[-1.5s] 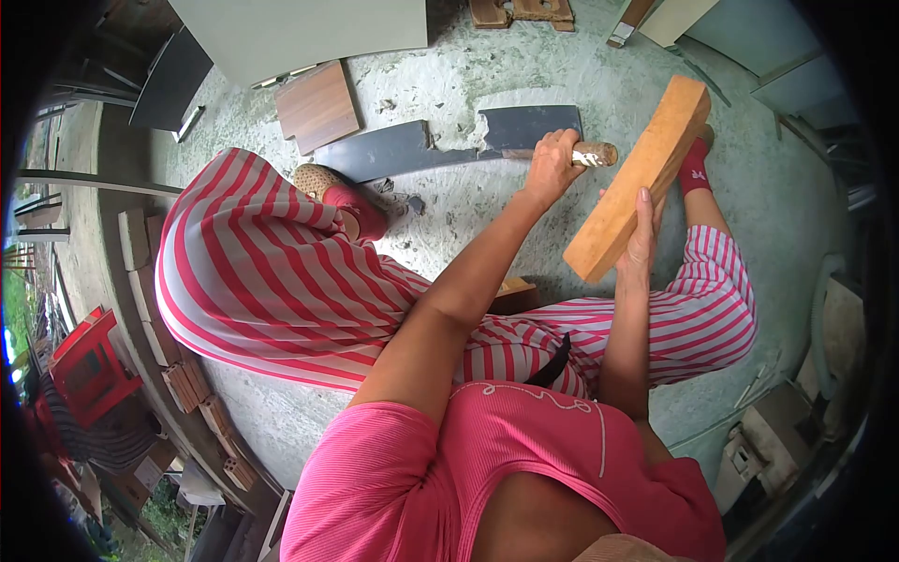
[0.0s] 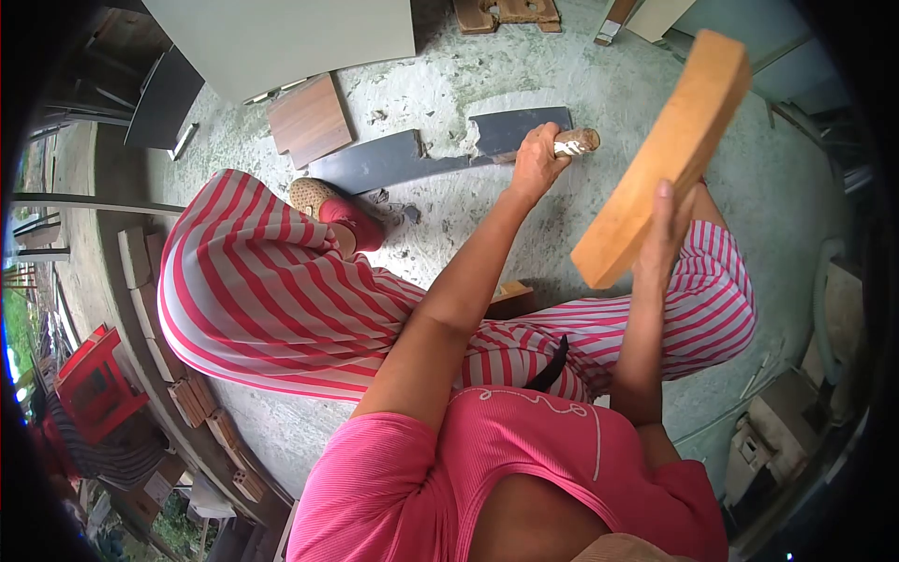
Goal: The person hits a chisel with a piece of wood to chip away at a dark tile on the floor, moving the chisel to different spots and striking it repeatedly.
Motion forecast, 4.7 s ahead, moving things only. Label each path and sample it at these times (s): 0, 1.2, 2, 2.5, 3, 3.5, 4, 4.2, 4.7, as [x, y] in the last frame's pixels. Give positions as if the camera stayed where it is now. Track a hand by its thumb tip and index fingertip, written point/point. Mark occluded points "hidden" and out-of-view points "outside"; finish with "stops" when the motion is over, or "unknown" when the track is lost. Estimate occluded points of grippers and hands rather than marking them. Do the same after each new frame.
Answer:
long orange-brown wooden block: [670, 160] [598, 178] [602, 171] [600, 168] [601, 171] [601, 175] [643, 203] [700, 206] [721, 201]
right hand: [666, 182]/[681, 166] [595, 202]/[602, 181] [590, 193]/[601, 175] [586, 190]/[598, 174] [588, 191]/[599, 176] [608, 191]/[588, 177] [681, 194]/[636, 171] [739, 219]/[697, 168] [760, 214]/[710, 152]

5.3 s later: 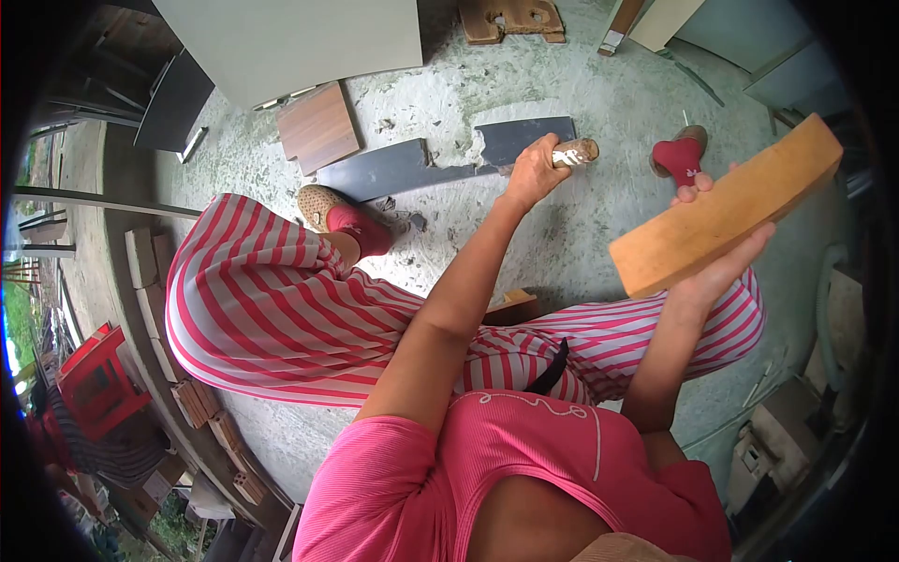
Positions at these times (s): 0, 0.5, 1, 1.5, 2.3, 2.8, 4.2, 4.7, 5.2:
long orange-brown wooden block: [730, 212] [740, 215] [659, 190] [646, 208] [635, 198] [677, 215] [600, 212] [576, 205] [618, 191]
left hand: [566, 167]/[556, 149] [561, 162]/[548, 145] [565, 171]/[556, 155] [578, 178]/[574, 161] [564, 179]/[559, 161] [562, 180]/[552, 161] [554, 173]/[542, 156] stops
right hand: [767, 222]/[722, 160] [775, 216]/[723, 163] [699, 188]/[640, 179] [684, 196]/[639, 192] [670, 193]/[623, 194] [708, 235]/[650, 194] [643, 202]/[582, 207] [624, 203]/[563, 202] [651, 205]/[594, 200]

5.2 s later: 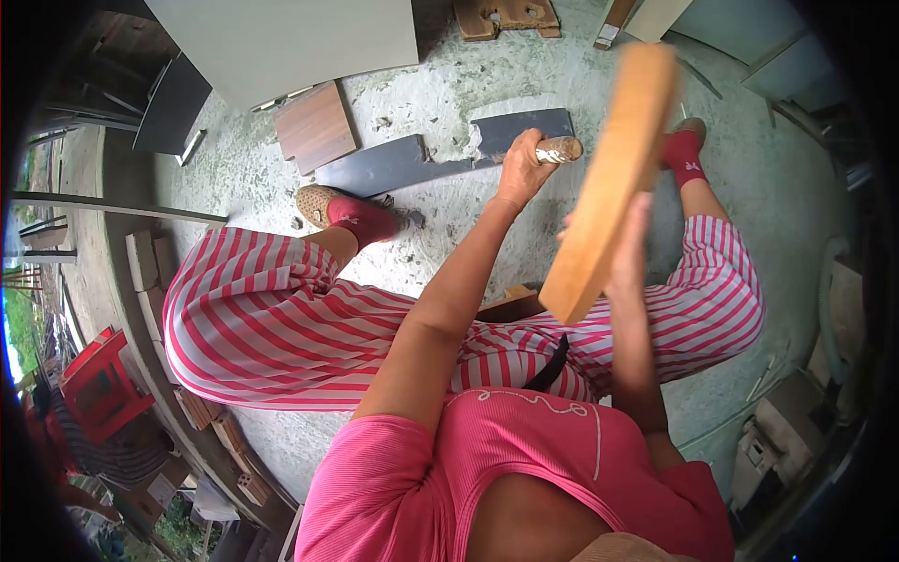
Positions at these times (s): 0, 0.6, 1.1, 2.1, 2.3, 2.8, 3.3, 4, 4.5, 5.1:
chisel with taped wooden handle: [535, 153] [538, 154] [536, 154] [460, 123] [459, 123] [452, 125] [455, 122] [475, 129] stops
long orange-brown wooden block: [615, 183] [607, 191] [727, 193] [596, 210] [596, 210] [597, 211] [589, 198] [617, 135] [609, 132] [658, 150]
left hand: [557, 159]/[543, 144] [559, 160]/[546, 145] [556, 159]/[545, 143] [480, 110]/[469, 110] [476, 108]/[466, 112] [463, 108]/[450, 111] [472, 110]/[462, 113] [497, 126]/[489, 129] stops
right hand: [650, 196]/[591, 192] [640, 200]/[582, 200] [760, 211]/[690, 157] [636, 201]/[580, 203] [636, 201]/[580, 203] [637, 203]/[581, 205] [623, 187]/[569, 204] [632, 62]/[556, 103] [615, 66]/[559, 108] [702, 132]/[603, 150]

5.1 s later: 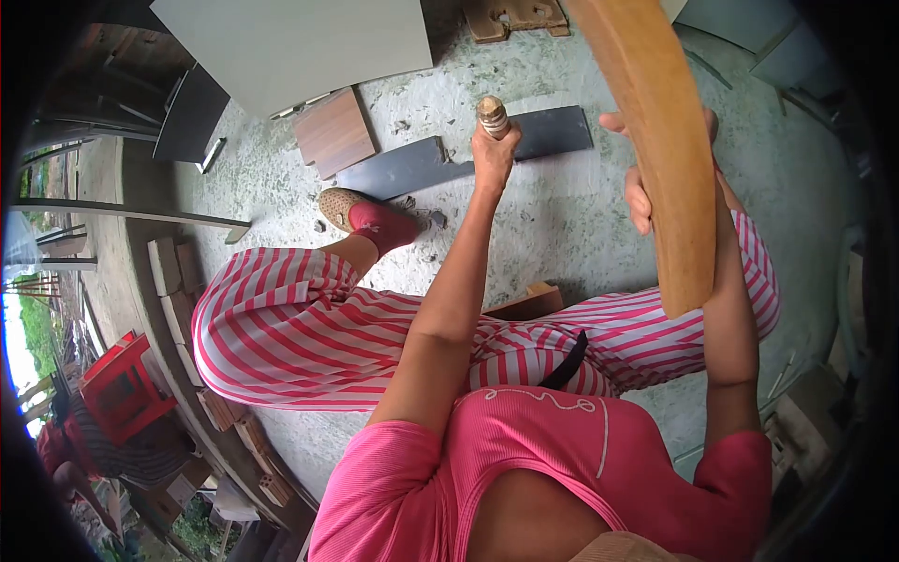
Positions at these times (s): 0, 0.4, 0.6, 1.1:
long orange-brown wooden block: [666, 138] [665, 153] [633, 180] [625, 97]
right hand: [707, 117]/[612, 141] [704, 198]/[631, 185] [639, 241]/[632, 193] [631, 155]/[658, 84]

